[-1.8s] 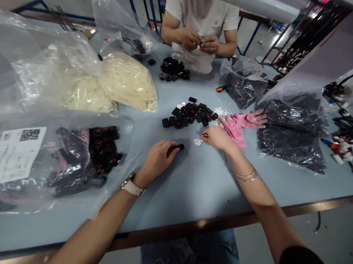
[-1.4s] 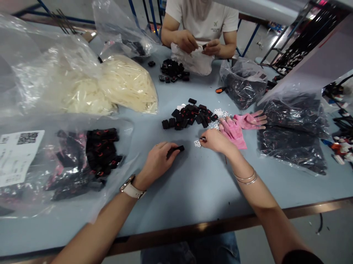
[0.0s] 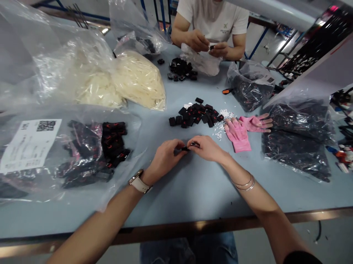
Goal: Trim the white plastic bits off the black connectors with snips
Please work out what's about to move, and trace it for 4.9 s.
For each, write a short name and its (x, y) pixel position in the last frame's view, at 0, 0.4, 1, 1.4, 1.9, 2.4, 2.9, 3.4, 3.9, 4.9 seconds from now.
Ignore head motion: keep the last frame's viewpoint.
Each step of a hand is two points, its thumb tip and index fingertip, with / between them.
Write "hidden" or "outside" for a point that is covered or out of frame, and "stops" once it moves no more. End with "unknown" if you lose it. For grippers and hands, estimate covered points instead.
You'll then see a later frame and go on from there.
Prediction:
small metal snips with black handles: (195, 144) (194, 144) (193, 148) (192, 148) (191, 148) (191, 148) (191, 148) (191, 148) (208, 136) (199, 143)
right hand: (190, 147)/(186, 148) (190, 146)/(186, 148) (190, 148)/(187, 149) (190, 149)/(187, 149) (190, 149)/(188, 149) (190, 149)/(185, 150) (190, 148)/(186, 149) (190, 147)/(187, 148) (203, 126)/(193, 133) (195, 132)/(191, 144)

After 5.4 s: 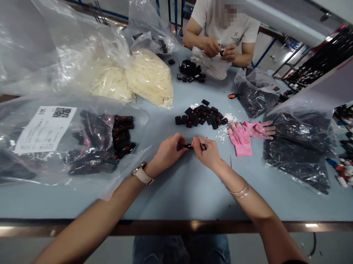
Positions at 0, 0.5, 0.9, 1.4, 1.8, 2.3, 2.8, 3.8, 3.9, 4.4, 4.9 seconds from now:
small metal snips with black handles: (199, 147) (201, 145) (197, 147) (199, 146) (201, 145) (199, 146) (199, 145) (211, 137) (211, 137) (216, 135) (202, 123)
black connector: (184, 146) (184, 146) (184, 146) (185, 146) (185, 146) (184, 146) (184, 146) (174, 131) (145, 119) hidden hidden
left hand: (185, 148)/(183, 144) (186, 148)/(182, 144) (185, 148)/(182, 144) (186, 149)/(182, 144) (186, 148)/(182, 145) (186, 148)/(182, 145) (186, 149)/(182, 145) (176, 133)/(170, 134) (152, 123)/(155, 129) (177, 133)/(173, 131) (184, 146)/(185, 142)
right hand: (193, 139)/(191, 148) (197, 136)/(193, 146) (193, 139)/(192, 148) (195, 137)/(193, 147) (198, 136)/(193, 145) (194, 137)/(191, 147) (195, 137)/(192, 147) (216, 125)/(205, 137) (216, 125)/(205, 136) (214, 123)/(210, 137) (196, 125)/(201, 121)

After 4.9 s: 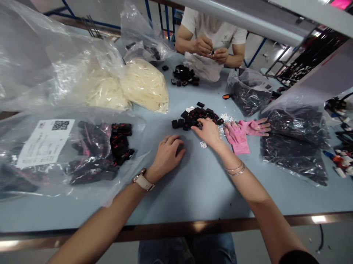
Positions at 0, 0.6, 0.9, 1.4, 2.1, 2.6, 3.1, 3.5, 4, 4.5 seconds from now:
small metal snips with black handles: (199, 125) (196, 137) (199, 138) (213, 139) (211, 139) (211, 141) (206, 143) (201, 144) stops
black connector: hidden (186, 140) (180, 148) (178, 145) (179, 147) (180, 143) (183, 148) stops
left hand: (183, 149)/(183, 145) (183, 146)/(183, 137) (182, 150)/(185, 143) (180, 147)/(182, 140) (182, 150)/(184, 143) (182, 144)/(183, 142) (187, 150)/(187, 148) stops
right hand: (193, 127)/(197, 123) (192, 139)/(188, 135) (196, 140)/(192, 137) (210, 144)/(207, 145) (210, 143)/(208, 146) (210, 146)/(209, 148) unknown

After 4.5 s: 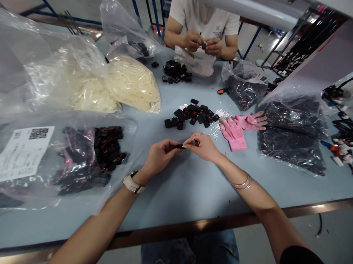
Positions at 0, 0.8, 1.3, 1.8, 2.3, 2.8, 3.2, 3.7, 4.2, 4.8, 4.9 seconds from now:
small metal snips with black handles: (195, 142) (187, 152) (188, 151) (186, 151) (193, 149) (195, 149) (194, 149) (194, 149) (191, 150) (195, 149) (195, 149)
right hand: (184, 146)/(182, 145) (186, 149)/(180, 149) (184, 147)/(180, 147) (184, 149)/(181, 149) (192, 142)/(185, 141) (191, 143)/(186, 147) (191, 143)/(186, 148) (191, 143)/(185, 148) (183, 145)/(181, 150) (191, 142)/(186, 148) (191, 142)/(186, 148)

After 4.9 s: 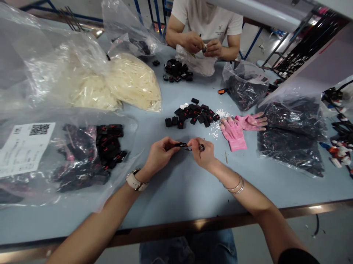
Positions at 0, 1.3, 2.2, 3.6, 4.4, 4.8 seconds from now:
small metal snips with black handles: (195, 148) (198, 141) (230, 118) (190, 142) (199, 135) (208, 135)
black connector: (179, 145) (126, 127) (125, 134) stops
left hand: (181, 147)/(178, 147) (120, 127)/(136, 132) (164, 132)/(164, 134) (181, 147)/(180, 141) (179, 146)/(180, 141) (178, 148)/(183, 145)
right hand: (191, 141)/(186, 147) (200, 132)/(193, 141) (223, 112)/(218, 121) (186, 144)/(179, 136) (191, 136)/(188, 131) (206, 139)/(205, 142)

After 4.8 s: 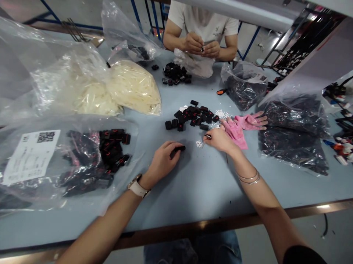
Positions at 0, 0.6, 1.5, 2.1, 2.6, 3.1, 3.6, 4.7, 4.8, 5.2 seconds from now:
small metal snips with black handles: (208, 136) (206, 139) (194, 144) (190, 148) (186, 151) (188, 150) (187, 155) (195, 145) stops
left hand: (179, 150)/(183, 147) (179, 151)/(184, 147) (181, 151)/(181, 148) (180, 152)/(181, 150) (180, 154)/(181, 154) (180, 151)/(177, 152) stops
right hand: (206, 141)/(205, 143) (202, 142)/(205, 145) (188, 146)/(188, 147) (190, 149)/(188, 149) (193, 149)/(189, 152) (188, 148)/(184, 149) (186, 151)/(184, 152) (191, 136)/(188, 145) stops

